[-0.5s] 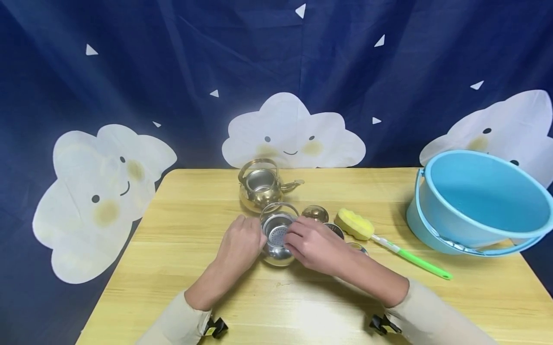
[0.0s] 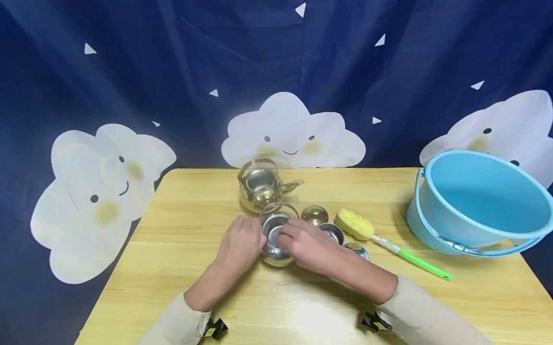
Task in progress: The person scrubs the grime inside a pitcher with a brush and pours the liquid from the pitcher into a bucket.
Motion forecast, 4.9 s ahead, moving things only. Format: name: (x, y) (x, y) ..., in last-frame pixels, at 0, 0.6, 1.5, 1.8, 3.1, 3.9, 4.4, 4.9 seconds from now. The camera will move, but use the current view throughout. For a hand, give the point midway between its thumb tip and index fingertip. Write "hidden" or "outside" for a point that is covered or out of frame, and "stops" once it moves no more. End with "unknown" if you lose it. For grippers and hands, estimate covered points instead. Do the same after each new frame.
metal tea strainer cup: (277, 231) (277, 231) (278, 230) (278, 229) (278, 227) (279, 221) (289, 213) (302, 199)
right hand: (282, 241) (281, 245) (282, 246) (282, 245) (280, 238) (283, 234) (294, 225) (304, 209)

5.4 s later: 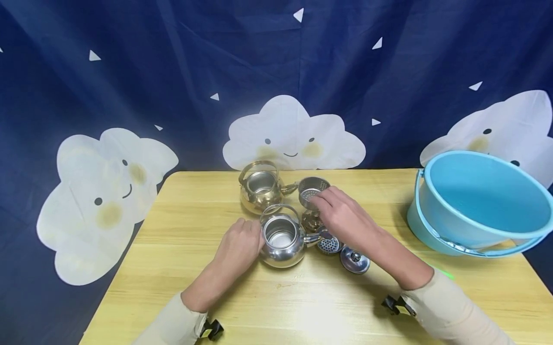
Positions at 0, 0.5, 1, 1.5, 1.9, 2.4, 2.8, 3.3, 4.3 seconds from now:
metal tea strainer cup: (314, 193) (323, 190) (329, 193) (331, 191) (332, 193) stops
right hand: (316, 202) (323, 199) (330, 198) (332, 199) (331, 201) (332, 203) (335, 207) (333, 208) (347, 211)

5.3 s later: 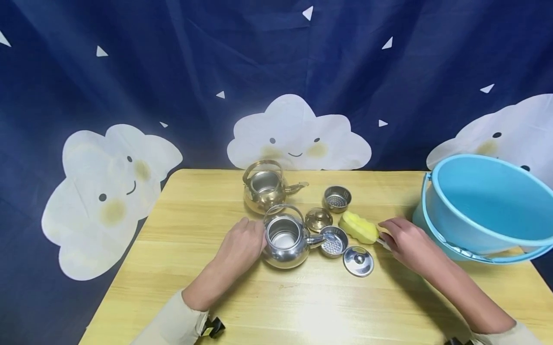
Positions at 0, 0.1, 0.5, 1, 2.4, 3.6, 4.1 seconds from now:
yellow sponge brush with green handle: (384, 242) (384, 242) (391, 247) (393, 248) (399, 236) hidden (323, 246)
right hand: (380, 233) (383, 235) (390, 246) (396, 254) (394, 241) (353, 226) (337, 228)

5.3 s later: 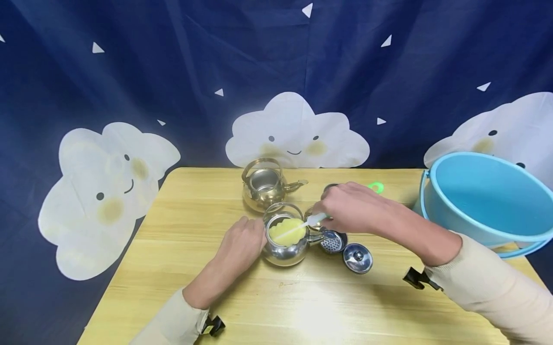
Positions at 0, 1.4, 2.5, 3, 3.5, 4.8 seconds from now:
yellow sponge brush with green handle: (321, 217) (308, 212) (302, 208) (311, 204) (317, 208) (326, 206)
right hand: (318, 223) (313, 217) (313, 220) (311, 211) (321, 209) (328, 215)

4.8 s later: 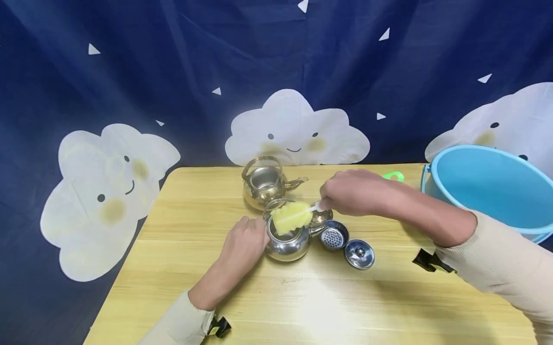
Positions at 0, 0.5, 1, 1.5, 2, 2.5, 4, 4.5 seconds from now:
yellow sponge brush with green handle: (327, 203) (339, 206) (353, 213) (368, 219) (378, 226) (386, 231) (392, 238) (392, 237)
right hand: (328, 212) (337, 212) (348, 215) (362, 221) (372, 227) (380, 232) (390, 240) (390, 239)

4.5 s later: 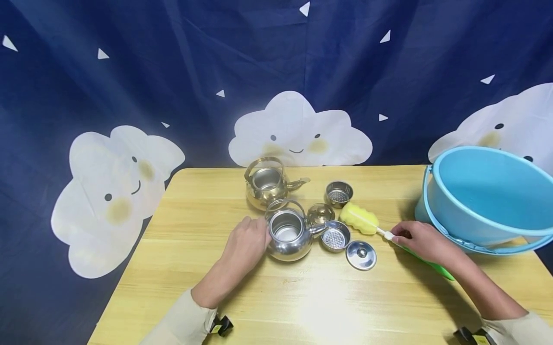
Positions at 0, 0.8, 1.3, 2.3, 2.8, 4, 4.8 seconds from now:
silver metal teapot: (289, 235) (288, 235) (288, 235) (288, 235) (289, 235) (292, 226) (318, 208)
left hand: (263, 230) (263, 230) (263, 230) (263, 230) (265, 222) (271, 217) (295, 197)
right hand: (392, 240) (376, 225) (352, 224) (321, 227) (320, 227) (326, 223) (355, 205)

